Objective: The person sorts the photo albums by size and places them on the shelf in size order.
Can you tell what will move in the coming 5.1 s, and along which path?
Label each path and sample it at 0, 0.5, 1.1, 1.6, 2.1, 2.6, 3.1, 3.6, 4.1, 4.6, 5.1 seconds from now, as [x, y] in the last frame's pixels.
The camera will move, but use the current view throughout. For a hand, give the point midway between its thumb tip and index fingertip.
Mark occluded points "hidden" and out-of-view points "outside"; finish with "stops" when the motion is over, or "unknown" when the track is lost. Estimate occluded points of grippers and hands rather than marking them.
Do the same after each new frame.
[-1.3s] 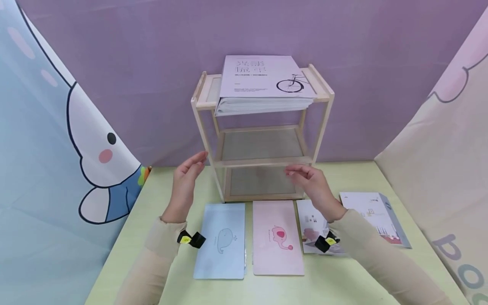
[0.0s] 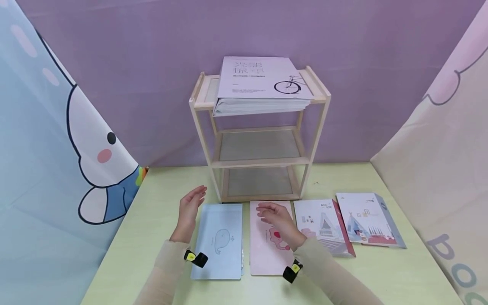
left hand: [200, 190] [199, 203] [197, 214] [196, 219] [197, 221] [197, 221] [198, 222] [197, 222] stops
right hand: [258, 210] [250, 223] [243, 231] [239, 231] [237, 234] [237, 235] [239, 233] [240, 233] stops

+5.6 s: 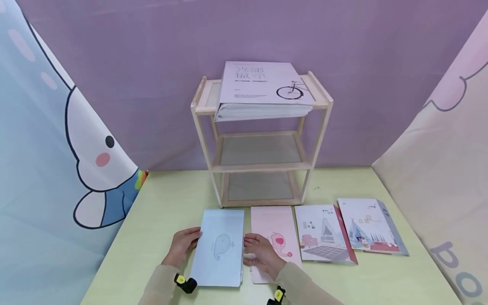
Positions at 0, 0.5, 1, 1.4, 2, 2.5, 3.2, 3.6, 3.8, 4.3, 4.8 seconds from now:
light blue whale photo album: [220, 247] [219, 247] [219, 248] [218, 248] [220, 245] [221, 246] [224, 246] [227, 241] [228, 239] [231, 233] [235, 231]
left hand: [199, 232] [200, 233] [198, 235] [198, 236] [200, 238] [201, 242] [203, 240] [206, 236] [208, 234] [210, 229] [213, 225]
right hand: [243, 245] [242, 246] [241, 248] [241, 248] [241, 247] [241, 250] [245, 248] [249, 242] [250, 240] [254, 233] [258, 232]

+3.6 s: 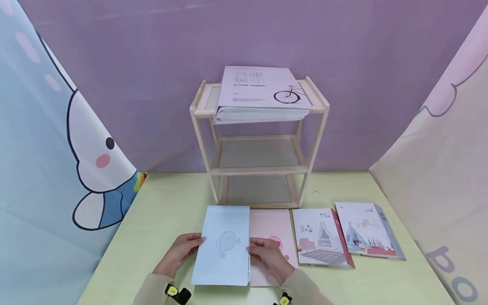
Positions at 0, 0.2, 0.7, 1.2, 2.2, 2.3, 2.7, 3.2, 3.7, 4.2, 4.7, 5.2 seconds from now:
light blue whale photo album: [224, 243] [226, 241] [229, 236] [232, 234] [237, 229] [238, 229] [240, 229] [242, 227] [245, 225] [247, 221] [246, 215] [248, 198]
left hand: [203, 238] [205, 236] [208, 231] [211, 228] [214, 224] [215, 224] [216, 225] [216, 222] [219, 220] [221, 216] [219, 210] [220, 192]
right hand: [246, 245] [247, 243] [252, 236] [255, 235] [263, 230] [263, 229] [266, 231] [268, 229] [272, 225] [275, 222] [276, 216] [277, 200]

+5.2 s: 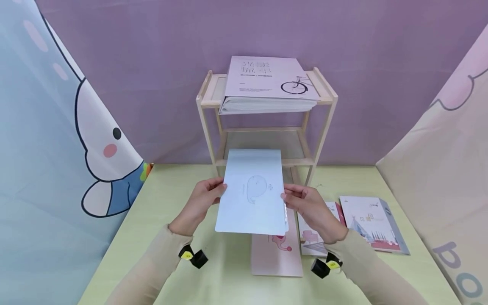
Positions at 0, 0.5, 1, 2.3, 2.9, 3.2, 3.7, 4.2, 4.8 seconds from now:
light blue whale photo album: [252, 189] [255, 173] [255, 163] [251, 146] [248, 144] [247, 143] [246, 143] stops
left hand: [225, 183] [228, 168] [228, 160] [228, 145] [229, 140] stops
right hand: [282, 192] [282, 176] [281, 165] [272, 147] [267, 144] [266, 144] [264, 145] stops

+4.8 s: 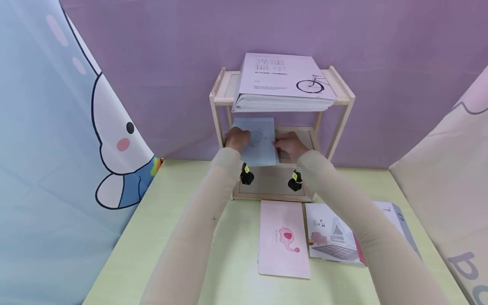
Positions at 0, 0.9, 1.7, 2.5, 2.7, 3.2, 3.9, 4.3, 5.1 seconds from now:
left hand: [242, 136] [241, 140] [239, 137] [250, 141] [251, 146] [254, 161] [249, 175] [247, 186] [251, 209]
right hand: [272, 143] [270, 145] [272, 144] [281, 146] [281, 153] [289, 166] [303, 185] [303, 198] [305, 220]

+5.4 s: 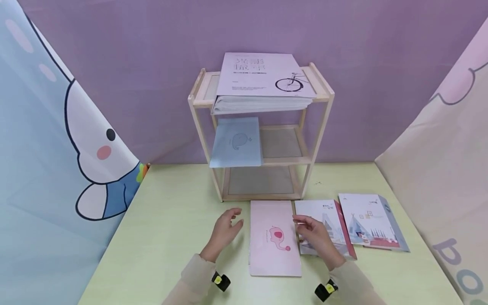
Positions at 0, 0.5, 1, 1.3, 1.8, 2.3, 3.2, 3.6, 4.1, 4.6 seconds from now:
left hand: [241, 216] [246, 225] [251, 229] stops
right hand: [294, 223] [292, 228] [288, 228] [284, 229] stops

